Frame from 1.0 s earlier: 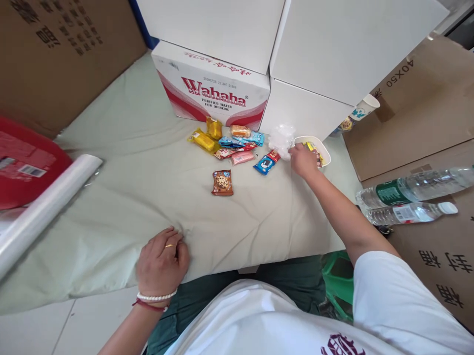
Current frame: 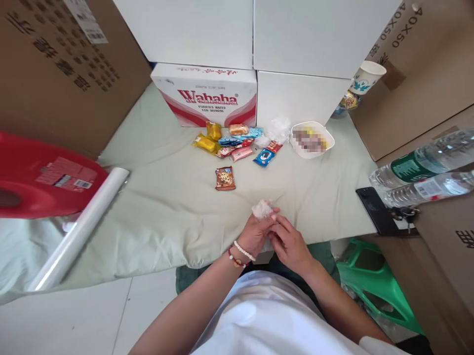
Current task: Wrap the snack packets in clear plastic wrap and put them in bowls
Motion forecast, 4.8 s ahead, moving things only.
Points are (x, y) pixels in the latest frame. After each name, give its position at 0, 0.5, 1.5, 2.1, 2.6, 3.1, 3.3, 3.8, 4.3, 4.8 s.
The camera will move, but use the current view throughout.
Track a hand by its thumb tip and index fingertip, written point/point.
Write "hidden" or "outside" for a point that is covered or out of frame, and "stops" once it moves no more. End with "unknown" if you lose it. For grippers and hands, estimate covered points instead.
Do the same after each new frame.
clear plastic wrap sheet: (261, 209) (268, 218) (260, 217) (254, 220) (275, 215) (272, 218) (269, 213) (242, 213) (244, 217) (246, 215)
left hand: (277, 216)/(274, 205) (270, 220)/(264, 215) (227, 222)/(220, 220) (230, 238)/(231, 243) (260, 231)/(257, 220) (247, 218)/(243, 218) (249, 215)/(247, 219) (203, 213)/(204, 224) (216, 232)/(231, 217) (226, 243)/(227, 217)
right hand: (276, 233)/(268, 231) (276, 211)/(275, 216) (294, 207)/(296, 208) (269, 218)/(263, 225) (255, 224)/(254, 228) (263, 219)/(264, 223) (257, 221)/(260, 225) (267, 212)/(273, 218) (267, 219)/(269, 217) (259, 240)/(249, 237)

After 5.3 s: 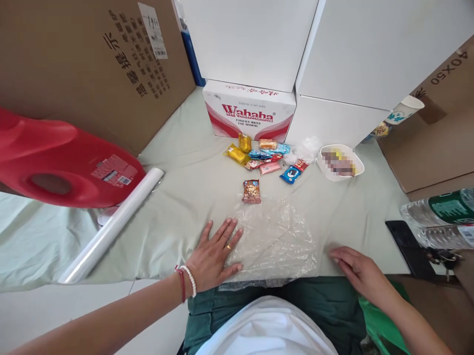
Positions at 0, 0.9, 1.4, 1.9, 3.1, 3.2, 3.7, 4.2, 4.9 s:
clear plastic wrap sheet: (271, 242) (274, 235) (273, 235) (272, 236) (277, 233) (276, 237) (274, 239) (274, 238) (278, 228)
red snack packets: (261, 162) (261, 162) (260, 164) (252, 166) (288, 174) (280, 194) (305, 222) (261, 233) (268, 237)
left hand: (240, 262)/(243, 229) (239, 259)/(243, 230) (239, 258)/(243, 230) (238, 257)/(242, 229) (238, 256)/(243, 229) (239, 258)/(243, 229) (240, 263)/(240, 225) (242, 262)/(242, 225) (233, 248)/(242, 227)
right hand: (335, 258)/(324, 256) (273, 155)/(270, 154) (276, 162)/(272, 162) (257, 156)/(254, 154) (279, 179)/(280, 168) (274, 199)/(272, 186) (301, 225)/(296, 216) (260, 245)/(253, 222) (282, 278)/(272, 245)

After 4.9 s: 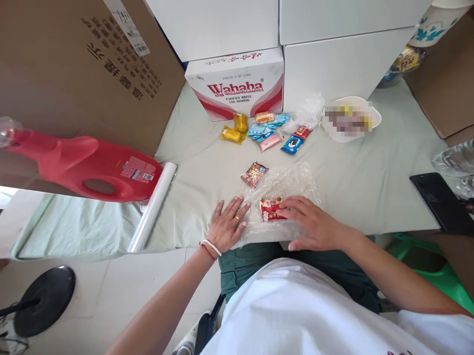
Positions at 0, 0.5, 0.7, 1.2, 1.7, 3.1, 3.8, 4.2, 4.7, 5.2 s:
clear plastic wrap sheet: (281, 200) (277, 199) (276, 194) (274, 197) (264, 204) (284, 209) (270, 199) (276, 192) (286, 209) (350, 103)
red snack packets: (273, 209) (276, 210) (276, 210) (276, 210) (276, 211) (275, 205) (270, 199) (275, 191) (285, 206) (350, 103)
left hand: (244, 222)/(249, 204) (235, 238)/(246, 220) (241, 212)/(243, 215) (220, 221)/(224, 215) (264, 216)/(270, 207) (277, 225)/(285, 209) (241, 229)/(246, 228) (248, 217)/(251, 214) (287, 207)/(282, 201) (226, 219)/(227, 217)
right hand: (287, 242)/(274, 215) (302, 215)/(293, 215) (301, 201)/(299, 207) (284, 176)/(282, 164) (271, 201)/(266, 200) (302, 205)/(297, 206) (254, 221)/(258, 206) (282, 199)/(275, 193) (294, 201)/(290, 197) (358, 93)/(357, 95)

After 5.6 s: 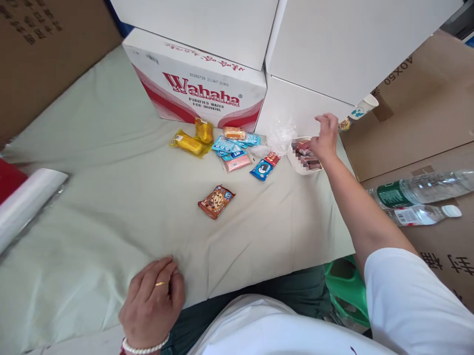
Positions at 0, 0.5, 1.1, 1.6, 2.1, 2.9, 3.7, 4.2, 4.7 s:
clear plastic wrap sheet: (281, 136) (285, 147) (264, 244) (265, 249) (273, 250) (266, 248) (260, 236) (263, 241) (259, 244)
left hand: (174, 269)/(180, 264) (173, 283)/(177, 278) (281, 247)/(253, 216) (255, 250)/(246, 242) (246, 250)/(241, 245) (248, 235)/(245, 242) (228, 250)/(230, 228) (227, 257)/(224, 231) (226, 258)/(225, 233)
right hand: (316, 138)/(314, 119) (294, 155)/(297, 158) (282, 272)/(278, 281) (309, 259)/(303, 251) (302, 234)/(299, 233) (288, 239)/(283, 229) (296, 223)/(290, 224) (279, 164)/(271, 158) (288, 171)/(283, 169)

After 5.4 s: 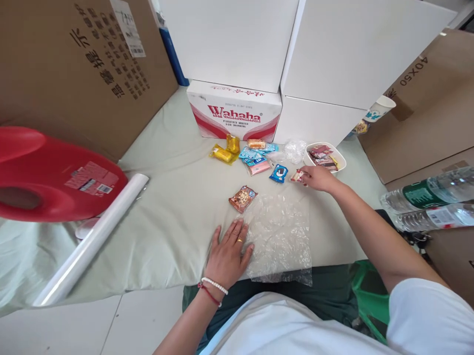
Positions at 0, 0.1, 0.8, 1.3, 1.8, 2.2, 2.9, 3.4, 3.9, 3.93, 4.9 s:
red and white snack packet: (298, 177) (301, 183) (281, 173) (276, 176) (306, 193) (279, 229) (274, 228) (264, 232) stops
blue cookie packet: (279, 174) (279, 174) (275, 174) (274, 170) (305, 187) (273, 222) (273, 222) (260, 223) (259, 222) (259, 222) (257, 227)
left hand: (249, 245)/(249, 226) (249, 245)/(249, 227) (249, 244)/(249, 227) (248, 244)/(248, 227) (254, 248)/(248, 224) (258, 251)/(246, 222) (259, 251)/(244, 222) unknown
right hand: (302, 177)/(298, 175) (304, 185)/(300, 184) (281, 171)/(283, 176) (275, 176)/(280, 172) (306, 195)/(308, 186) (282, 232)/(274, 221) (274, 238)/(275, 230) (269, 240)/(259, 221) stops

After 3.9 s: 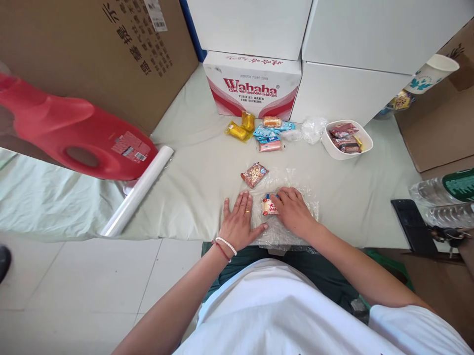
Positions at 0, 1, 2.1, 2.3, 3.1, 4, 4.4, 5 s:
clear plastic wrap sheet: (285, 212) (286, 213) (273, 196) (276, 193) (271, 199) (278, 203) (277, 200) (268, 199)
left hand: (265, 224)/(253, 196) (265, 224)/(253, 196) (241, 194)/(238, 196) (227, 189)/(226, 183) (262, 210)/(270, 202) (258, 194)/(252, 195) (280, 221)/(289, 208) (277, 223)/(285, 215)
right hand: (275, 210)/(267, 198) (274, 213)/(267, 198) (305, 198)/(301, 200) (301, 180)/(298, 175) (272, 192)/(270, 191) (273, 211)/(263, 211) (292, 217)/(279, 216) (275, 192)/(271, 195)

